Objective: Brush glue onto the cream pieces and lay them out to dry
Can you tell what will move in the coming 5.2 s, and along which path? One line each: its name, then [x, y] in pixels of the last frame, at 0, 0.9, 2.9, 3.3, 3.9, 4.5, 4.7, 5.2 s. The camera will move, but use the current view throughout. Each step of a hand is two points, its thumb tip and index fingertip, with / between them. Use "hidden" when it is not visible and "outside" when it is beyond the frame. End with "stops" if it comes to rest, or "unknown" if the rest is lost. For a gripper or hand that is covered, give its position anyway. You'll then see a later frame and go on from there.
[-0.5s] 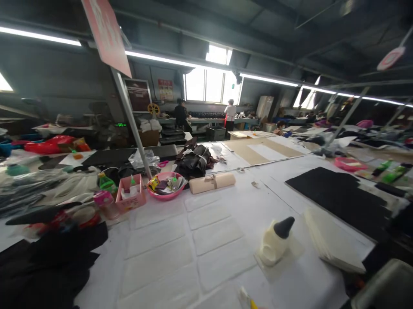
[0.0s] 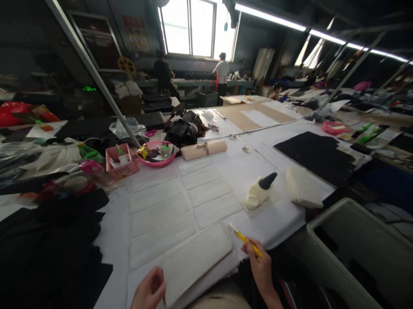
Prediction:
yellow glue brush: [245, 240] [247, 249] hidden [290, 240] [244, 250] [246, 253] [241, 252] [206, 258]
cream rectangular piece: [197, 260] [193, 242] [227, 159] stops
cream rectangular piece: hidden [184, 286] [184, 286] [184, 286] [184, 286] [201, 261] [202, 257] [209, 254]
left hand: [170, 287]/[161, 292] [174, 249]/[177, 236] [218, 163]/[218, 161] [215, 168]/[215, 170] [152, 291]/[143, 297] [167, 279]/[162, 285] [169, 276]/[163, 282] [169, 276]/[162, 282]
right hand: [249, 247]/[246, 245] [248, 261]/[240, 251] unknown

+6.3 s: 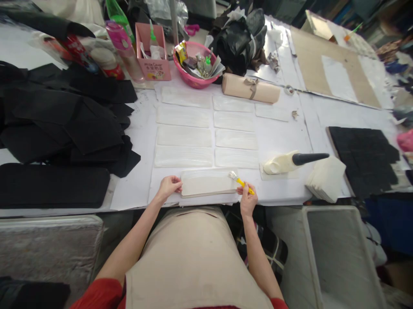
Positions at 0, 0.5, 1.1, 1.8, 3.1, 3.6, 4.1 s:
yellow glue brush: [242, 183] [287, 180] [282, 178] [238, 190] [201, 194] [204, 186] [194, 192]
right hand: [246, 185]/[243, 184] [289, 181]/[285, 179] [281, 177]/[278, 175] [249, 192]/[243, 190] [207, 195]/[204, 193] [209, 190]/[205, 186] [193, 197]/[189, 194]

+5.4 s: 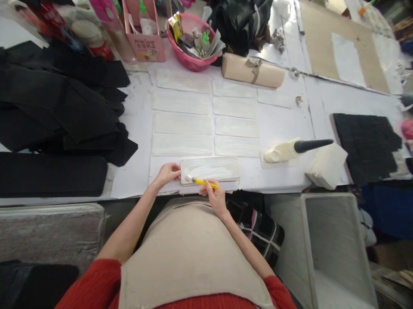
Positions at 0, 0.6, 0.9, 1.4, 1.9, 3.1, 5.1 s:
yellow glue brush: [202, 183] [231, 178] [215, 175] [214, 174] [229, 169] [249, 184] [291, 187]
cream rectangular piece: [210, 170] [209, 169] [210, 170] [210, 170] [209, 170] [211, 170] [309, 95]
left hand: [183, 173]/[180, 172] [184, 173]/[181, 171] [184, 173]/[181, 172] [184, 173]/[180, 172] [183, 173]/[180, 172] [184, 173]/[181, 172] [326, 91]/[316, 88]
right hand: [209, 183]/[206, 182] [237, 181]/[233, 179] [223, 177]/[219, 175] [221, 177]/[218, 175] [236, 173]/[232, 171] [248, 187]/[240, 183] [299, 192]/[288, 188]

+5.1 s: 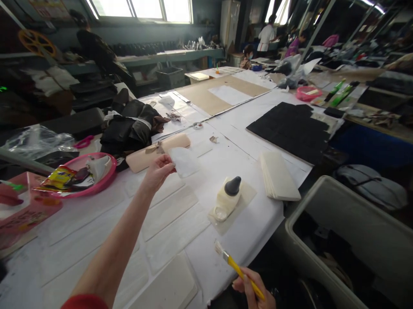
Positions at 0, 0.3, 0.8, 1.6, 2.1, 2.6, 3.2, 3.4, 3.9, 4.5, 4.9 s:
yellow glue brush: [239, 270] hidden hidden [237, 238] [224, 226] [218, 244] outside outside outside outside outside
cream rectangular piece: [184, 160] [203, 165] [201, 164] stops
cream rectangular piece: [165, 288] [165, 288] [165, 288] [165, 288] [165, 288] [165, 288] [159, 298] [160, 298] [161, 298] [164, 292] [164, 293]
left hand: [176, 164]/[171, 164] [186, 170]/[183, 170] [186, 174]/[185, 173] [166, 226]/[164, 229] outside outside outside outside outside outside outside

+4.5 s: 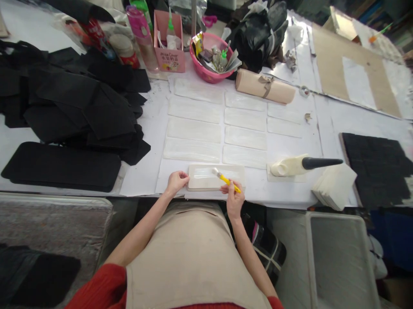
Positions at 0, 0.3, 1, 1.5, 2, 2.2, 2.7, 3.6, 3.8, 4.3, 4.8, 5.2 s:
yellow glue brush: [226, 180] [206, 175] [246, 182] [198, 181] [205, 192] [206, 190] [249, 192] [224, 185] hidden hidden hidden [242, 189]
cream rectangular piece: [217, 177] [217, 177] [215, 177] [217, 177] [217, 177] [217, 178] [216, 178] [218, 179] [200, 170] [206, 170] [218, 177] [216, 178]
right hand: [232, 183]/[229, 181] [211, 174]/[209, 174] [249, 185]/[246, 183] [199, 188]/[195, 186] [207, 196]/[204, 194] [212, 191]/[209, 190] [251, 195]/[248, 192] [233, 194]/[235, 185] unknown

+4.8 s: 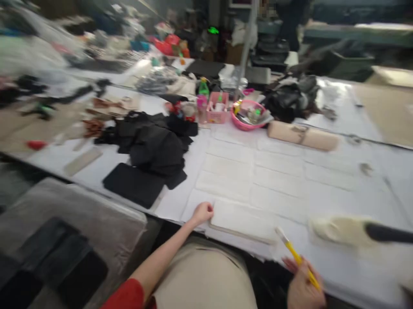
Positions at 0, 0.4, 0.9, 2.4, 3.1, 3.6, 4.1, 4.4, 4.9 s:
yellow glue brush: hidden [272, 244] [286, 256] [301, 254] [359, 301] outside [377, 304] [375, 298] [368, 292]
cream rectangular piece: [244, 221] [243, 221] [241, 221] [244, 222] [339, 209] [406, 194] [348, 203] [340, 201] [342, 201]
left hand: [211, 214]/[213, 214] [213, 214]/[213, 214] [214, 214]/[212, 214] [217, 215]/[214, 216] [318, 206]/[305, 200] outside/[398, 185] [328, 195]/[323, 193] [319, 194]/[317, 193] [312, 192]/[313, 192]

